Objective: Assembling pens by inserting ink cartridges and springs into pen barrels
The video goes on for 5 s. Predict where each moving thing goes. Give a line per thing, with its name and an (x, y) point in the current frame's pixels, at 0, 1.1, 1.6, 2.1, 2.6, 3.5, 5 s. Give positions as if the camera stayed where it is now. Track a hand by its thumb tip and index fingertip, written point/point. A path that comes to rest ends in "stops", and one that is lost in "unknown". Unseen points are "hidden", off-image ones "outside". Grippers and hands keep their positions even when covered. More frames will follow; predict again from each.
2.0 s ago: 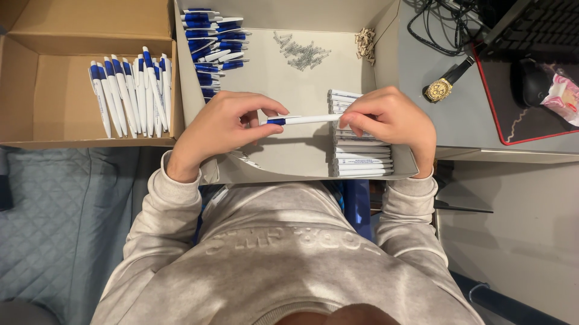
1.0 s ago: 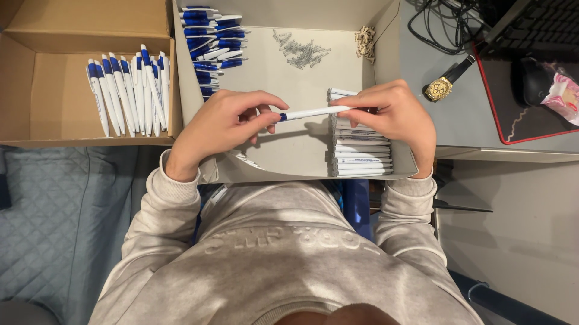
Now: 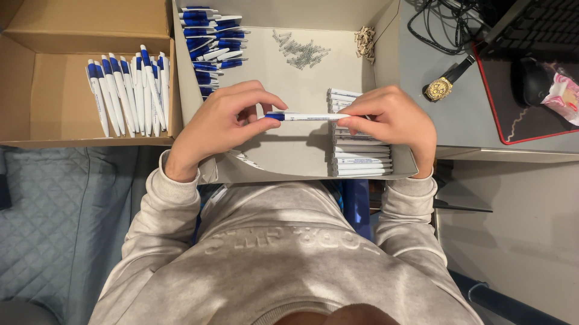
right hand: (339, 120)/(333, 123) (341, 114)/(345, 132) (343, 114)/(341, 128) (345, 114)/(336, 122) (345, 114)/(337, 122) (344, 114)/(336, 119) (342, 113)/(348, 132)

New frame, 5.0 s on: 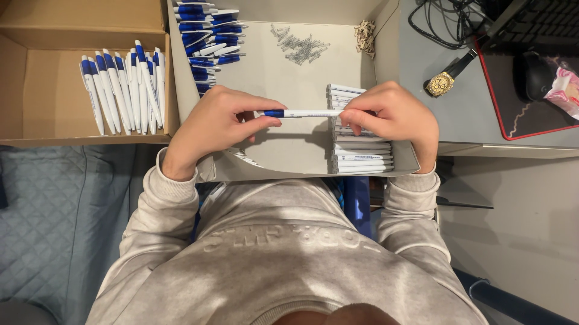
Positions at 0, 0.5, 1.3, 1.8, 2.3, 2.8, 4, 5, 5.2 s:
white pen with blue grip: (303, 113) (303, 111) (308, 110) (309, 111) (307, 112) (305, 114) (269, 85) (34, 55) (52, 58)
left hand: (273, 122)/(287, 110) (275, 122)/(286, 109) (273, 122)/(284, 109) (274, 118)/(285, 110) (275, 121)/(283, 110) (275, 122)/(282, 110) (240, 84)/(238, 70) (38, 59)/(26, 29) (59, 55)/(43, 56)
right hand: (342, 112)/(348, 131) (344, 107)/(349, 130) (344, 110)/(330, 107) (345, 112)/(333, 113) (342, 113)/(337, 120) (341, 110)/(348, 129) (348, 110)/(342, 116) (410, 212)/(402, 219) (359, 214)/(350, 217)

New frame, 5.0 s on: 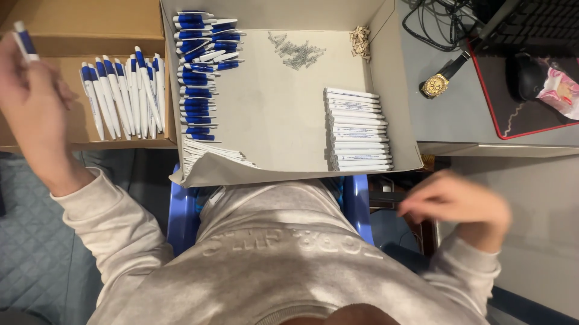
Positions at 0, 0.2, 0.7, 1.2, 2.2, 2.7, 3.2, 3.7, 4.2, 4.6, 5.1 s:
white pen with blue grip: (33, 60) (51, 63) (71, 72) (87, 83) stops
left hand: (36, 64)/(24, 35) (57, 60)/(41, 60) (67, 88)/(83, 70) (82, 95)/(96, 77) (93, 60)/(87, 42) (176, 45)/(175, 39) (242, 111)/(241, 104) (240, 146)/(237, 139) (234, 161)/(230, 154) (234, 159)/(230, 155) (242, 156)/(235, 154)
right hand: (407, 211)/(400, 218) (357, 214)/(348, 217) (334, 212)/(332, 207) (334, 210)/(328, 207) (336, 202)/(326, 213) (334, 199)/(335, 218) (430, 231)/(410, 227) (369, 88)/(369, 105) (342, 90)/(342, 103) (338, 93)/(338, 105) (338, 93)/(337, 105)

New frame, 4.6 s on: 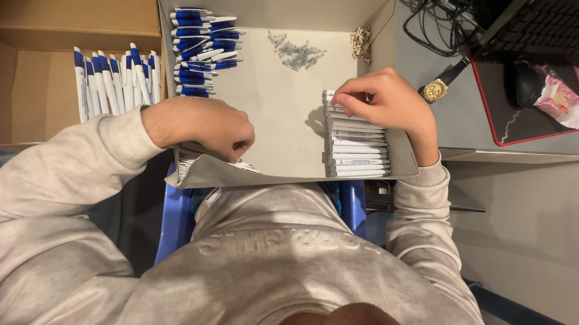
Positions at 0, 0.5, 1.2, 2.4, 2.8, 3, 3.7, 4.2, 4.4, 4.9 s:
thin white ink cartridge: hidden (242, 150) (299, 123) (336, 111) (335, 115) stops
left hand: (232, 160)/(228, 156) (241, 157)/(234, 155) (304, 119)/(302, 115) (307, 92)/(309, 83) (264, 63)/(267, 49) (260, 74)/(265, 48) (265, 69)/(262, 51) (265, 71)/(264, 52) (266, 71)/(261, 53) (267, 66)/(259, 51)
right hand: (339, 96)/(338, 108) (339, 96)/(337, 108) (340, 98)/(332, 96) (339, 119)/(339, 120) stops

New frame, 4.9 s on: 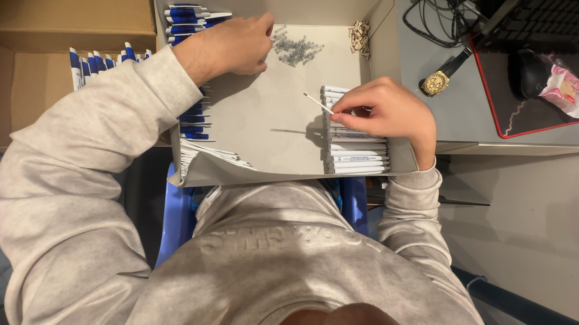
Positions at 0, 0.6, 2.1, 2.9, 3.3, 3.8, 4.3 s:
small metal spring: hidden hidden hidden (297, 78) (304, 101) (307, 99) (313, 105)
left hand: (265, 63)/(256, 48) (247, 40)/(251, 41) (275, 22)/(279, 12) (296, 79)/(305, 77) (304, 104)/(317, 102) (304, 105)/(318, 102) (306, 113)/(319, 106)

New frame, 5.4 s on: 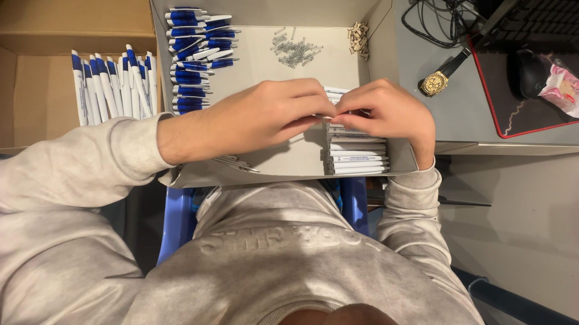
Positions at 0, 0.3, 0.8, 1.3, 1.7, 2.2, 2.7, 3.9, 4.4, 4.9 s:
thin white ink cartridge: (324, 117) (317, 120) (294, 116) (247, 119) (243, 126) (245, 133) (245, 128) stops
small metal spring: hidden hidden (318, 117) (266, 119) (262, 125) (266, 130) (264, 126) stops
left hand: (320, 124)/(334, 117) (329, 123)/(335, 128) (315, 119)/(314, 118) (260, 123)/(261, 116) (259, 130)/(260, 126) (261, 136)/(262, 132) (259, 130)/(260, 129) stops
right hand: (334, 120)/(339, 125) (339, 121)/(332, 125) (333, 105)/(327, 103) (337, 110)/(329, 94) (339, 111)/(334, 93) (338, 112)/(333, 92) (340, 113)/(335, 91) (328, 118)/(334, 90) (335, 88)/(334, 91) (342, 84)/(338, 86)

